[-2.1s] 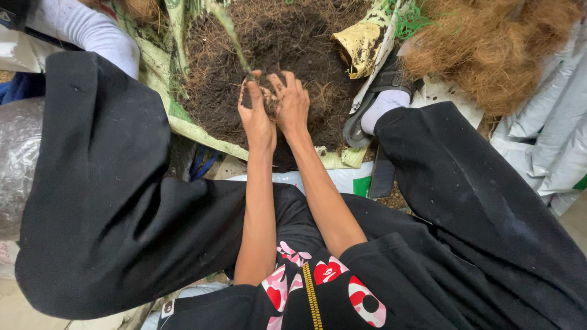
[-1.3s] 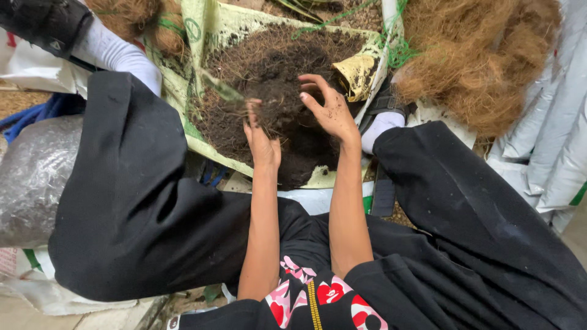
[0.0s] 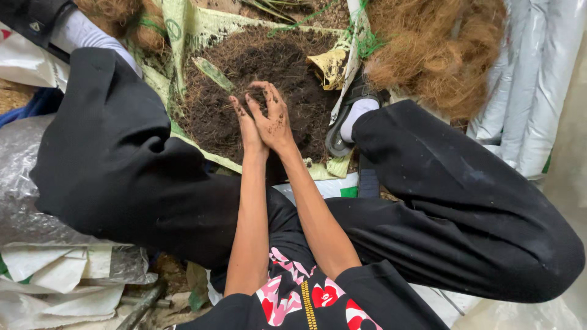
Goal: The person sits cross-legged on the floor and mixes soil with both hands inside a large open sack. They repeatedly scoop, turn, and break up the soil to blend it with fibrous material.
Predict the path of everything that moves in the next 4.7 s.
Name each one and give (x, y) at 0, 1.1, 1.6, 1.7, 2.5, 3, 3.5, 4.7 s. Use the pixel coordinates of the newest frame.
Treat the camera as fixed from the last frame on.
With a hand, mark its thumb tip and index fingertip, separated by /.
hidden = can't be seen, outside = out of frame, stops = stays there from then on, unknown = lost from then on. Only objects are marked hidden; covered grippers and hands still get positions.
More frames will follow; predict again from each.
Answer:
green leaf cutting with soil root ball: (235, 93) (236, 101) (238, 103) (244, 102) (242, 101) (245, 104) (247, 101) (243, 91)
left hand: (231, 103)/(241, 96) (230, 98)/(249, 102) (234, 102)/(240, 112) (229, 110)/(245, 101) (240, 110)/(252, 107) (256, 112)/(259, 101) (244, 110)/(261, 102) (265, 93)/(257, 90)
right hand: (249, 98)/(253, 86) (266, 132)/(272, 109) (294, 88)/(299, 79) (285, 94)/(290, 78) (263, 98)/(266, 87) (263, 86)/(260, 81) (264, 81)/(267, 81) (259, 126)/(256, 121)

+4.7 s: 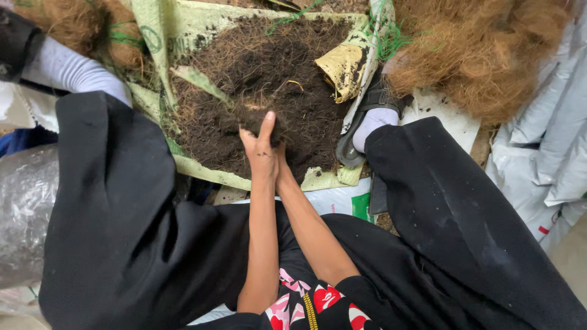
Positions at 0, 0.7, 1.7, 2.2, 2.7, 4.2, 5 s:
green leaf cutting with soil root ball: (243, 112) (256, 124) (245, 128) (246, 126) (229, 128) (233, 120) (218, 112)
left hand: (269, 114)/(260, 107) (236, 127)/(263, 107) (244, 125)/(248, 111) (233, 127)/(244, 122) (236, 121)/(239, 122) (219, 112)/(225, 89) (240, 112)/(213, 99)
right hand: (262, 128)/(258, 121) (274, 149)/(276, 117) (266, 147)/(264, 126) (279, 134)/(270, 112) (254, 129)/(258, 87) (256, 154)/(245, 131) (270, 99)/(278, 72)

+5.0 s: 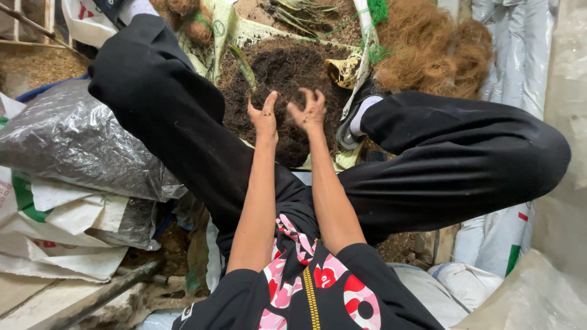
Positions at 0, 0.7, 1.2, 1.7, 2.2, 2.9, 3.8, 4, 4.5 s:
left hand: (274, 93)/(256, 89) (250, 92)/(250, 88) (252, 92)/(263, 89) (266, 86)/(253, 95) (257, 88)/(269, 87) (268, 91)/(250, 93) (253, 88)/(254, 86) (245, 88)/(265, 81) (254, 88)/(258, 96)
right hand: (292, 108)/(300, 91) (294, 96)/(305, 90) (286, 98)/(286, 82) (282, 106)/(284, 89) (281, 100)/(275, 83) (287, 103)/(298, 87) (283, 92)/(290, 76) (283, 101)/(280, 84) (281, 102)/(282, 91)

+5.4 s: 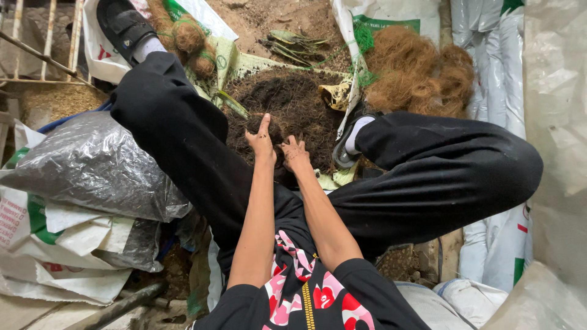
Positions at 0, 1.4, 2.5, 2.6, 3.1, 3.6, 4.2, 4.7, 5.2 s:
left hand: (268, 116)/(246, 128) (254, 115)/(253, 126) (251, 116)/(261, 116) (254, 114)/(254, 127) (262, 114)/(246, 129) (262, 120)/(255, 119) (255, 117)/(262, 111) (266, 121)/(266, 115) (257, 118)/(256, 114)
right hand: (285, 161)/(278, 144) (277, 166)/(271, 149) (273, 124)/(269, 111) (268, 128)/(264, 108) (277, 142)/(287, 121) (285, 162)/(277, 149) (279, 117)/(273, 107) (276, 172)/(275, 155) (288, 117)/(288, 110)

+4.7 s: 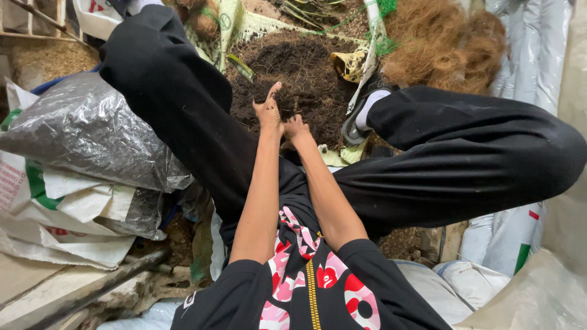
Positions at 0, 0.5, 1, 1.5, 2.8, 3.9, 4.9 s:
green leaf cutting with soil root ball: (260, 86) (260, 90) (264, 87) (257, 90) (259, 91) (268, 87) (280, 82)
left hand: (275, 91)/(274, 84) (265, 87)/(264, 83) (254, 85)/(262, 87) (272, 88)/(252, 105) (267, 86)/(270, 78) (251, 89)/(256, 87) (283, 86)/(290, 77)
right hand: (283, 146)/(282, 128) (298, 87)/(299, 80) (281, 106)/(285, 93) (292, 108)/(301, 94) (283, 138)/(290, 119) (301, 76)/(297, 72) (293, 83)/(293, 75)

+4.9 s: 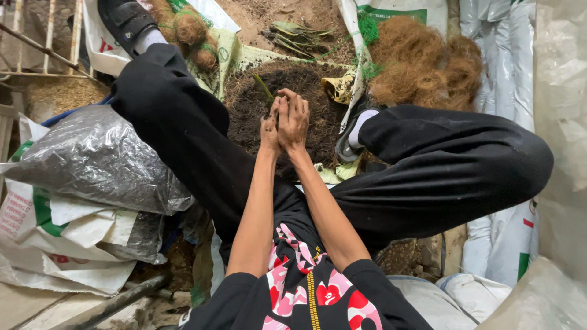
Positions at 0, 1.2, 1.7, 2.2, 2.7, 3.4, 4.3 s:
green leaf cutting with soil root ball: (271, 101) (259, 111) (264, 109) (266, 107) (268, 105) (264, 106) (255, 111)
left hand: (274, 104)/(281, 97) (271, 108)/(259, 115) (248, 109)/(271, 97) (250, 104)/(264, 101) (282, 107)/(285, 103) (269, 106)/(271, 104) (272, 111)/(249, 123)
right hand: (283, 101)/(283, 94) (298, 107)/(299, 105) (296, 90)/(285, 89) (302, 87)/(291, 84) (291, 103)/(287, 95) (295, 98)/(289, 89) (280, 151)/(286, 134)

